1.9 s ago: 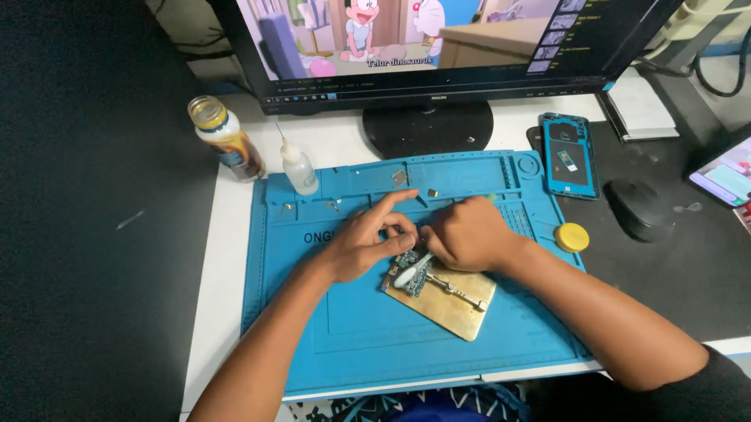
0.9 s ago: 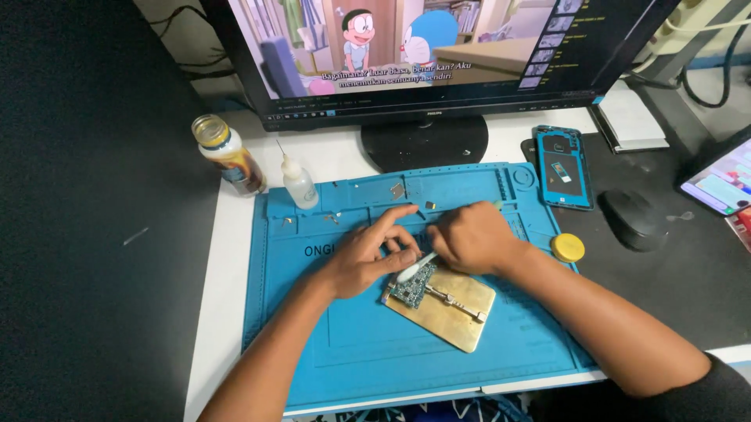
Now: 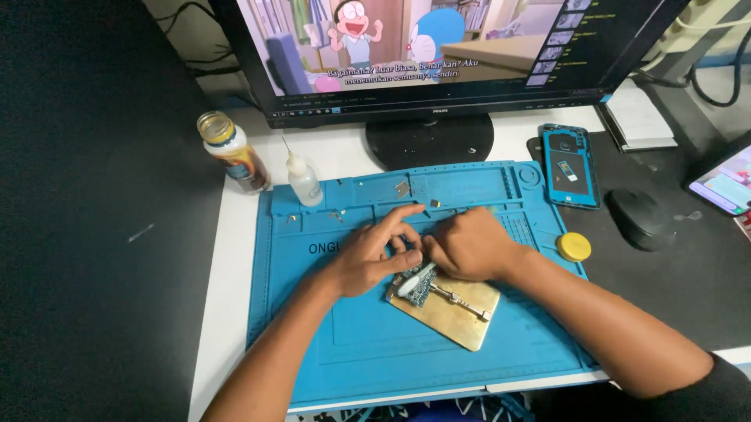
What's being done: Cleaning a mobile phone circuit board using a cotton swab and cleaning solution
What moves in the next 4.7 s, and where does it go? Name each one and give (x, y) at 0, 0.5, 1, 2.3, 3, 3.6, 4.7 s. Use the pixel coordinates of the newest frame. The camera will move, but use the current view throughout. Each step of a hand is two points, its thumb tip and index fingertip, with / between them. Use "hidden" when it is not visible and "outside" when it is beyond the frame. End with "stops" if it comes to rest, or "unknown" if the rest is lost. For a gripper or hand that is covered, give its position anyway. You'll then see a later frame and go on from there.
white and green toothbrush: (428, 268) (440, 245) (442, 253) (429, 275) (440, 250) (436, 262) (442, 241)
right hand: (426, 242)/(457, 254) (439, 218)/(468, 231) (441, 229)/(472, 238) (425, 249)/(453, 259) (443, 225)/(472, 236) (434, 238)/(463, 246) (444, 217)/(477, 231)

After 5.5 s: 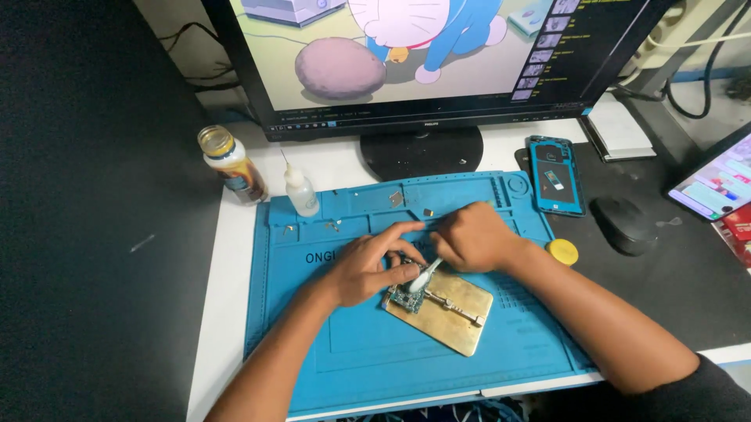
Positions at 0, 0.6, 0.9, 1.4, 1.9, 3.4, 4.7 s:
white and green toothbrush: (435, 264) (435, 272) (444, 255) (435, 280) stops
right hand: (431, 242)/(460, 247) (427, 247)/(459, 254) (440, 233)/(472, 240) (424, 255)/(459, 262) (424, 252)/(458, 259) (430, 251)/(462, 257) (425, 259)/(459, 263)

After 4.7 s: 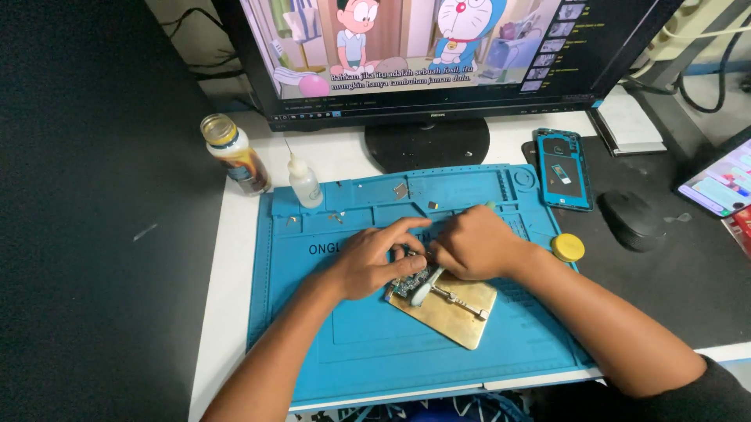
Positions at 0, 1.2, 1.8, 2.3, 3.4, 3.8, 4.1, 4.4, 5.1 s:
white and green toothbrush: (438, 273) (437, 280) (453, 244) (440, 256) (444, 255) (444, 253) (435, 271) (432, 279) (445, 251)
left hand: (427, 262)/(432, 224) (417, 248)/(432, 222) (418, 246)/(434, 221) (417, 249)/(433, 225) (418, 249)/(434, 223) stops
right hand: (428, 252)/(463, 256) (425, 252)/(458, 258) (451, 218)/(481, 227) (436, 235)/(468, 242) (442, 233)/(471, 240) (444, 230)/(473, 238) (428, 246)/(460, 256) (427, 255)/(456, 263) (445, 228)/(474, 238)

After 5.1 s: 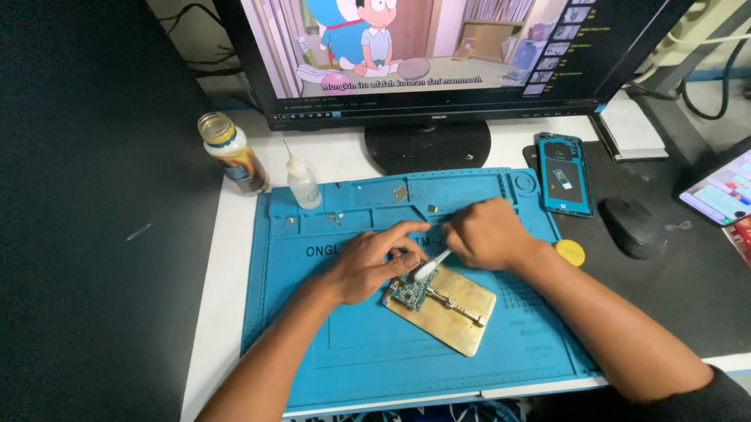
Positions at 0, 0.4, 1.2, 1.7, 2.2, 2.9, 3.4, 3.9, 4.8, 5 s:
white and green toothbrush: (444, 256) (443, 256) (435, 272) (432, 273) (439, 252) (428, 267) (443, 245) (428, 270) (427, 275) (437, 252)
right hand: (443, 232)/(473, 242) (443, 235)/(472, 243) (433, 248)/(462, 256) (427, 245)/(457, 257) (439, 226)/(469, 240) (426, 241)/(454, 251) (446, 221)/(473, 231) (427, 246)/(456, 257) (423, 249)/(450, 259) (441, 228)/(466, 239)

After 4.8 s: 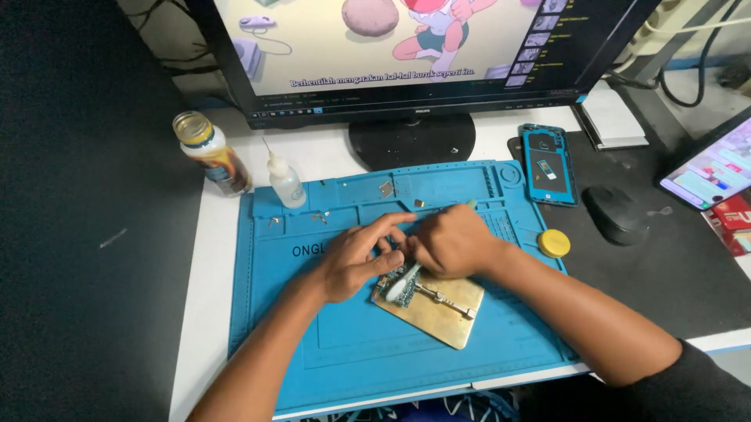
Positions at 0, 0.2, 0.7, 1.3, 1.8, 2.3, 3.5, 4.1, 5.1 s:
white and green toothbrush: (414, 270) (424, 246) (408, 276) (428, 238) (424, 245) (418, 267) (408, 277) (428, 235) (411, 274)
right hand: (409, 243)/(437, 252) (427, 222)/(452, 232) (407, 252)/(435, 259) (432, 216)/(459, 225) (426, 220)/(457, 232) (415, 242)/(441, 252) (406, 250)/(436, 258) (431, 207)/(458, 222) (405, 247)/(434, 257)

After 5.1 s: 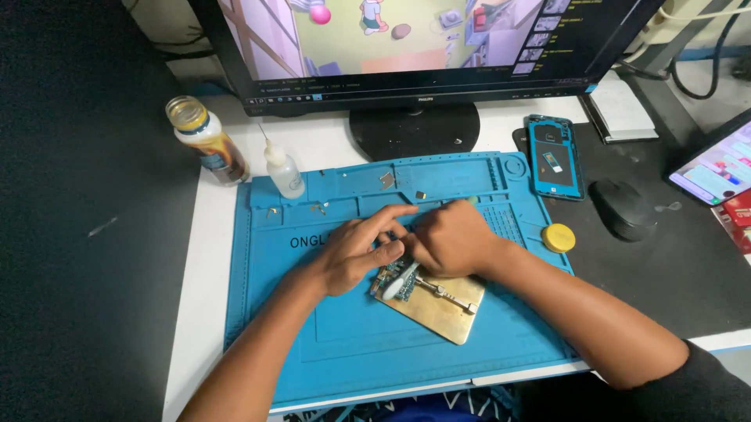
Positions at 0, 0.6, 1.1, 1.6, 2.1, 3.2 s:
white and green toothbrush: (412, 268) (429, 238) (416, 268) (418, 270) (433, 241) (419, 273)
right hand: (406, 240)/(436, 251) (429, 214)/(458, 223) (410, 245)/(440, 251) (411, 246)/(443, 251) (429, 219)/(461, 226) (410, 251)/(442, 256)

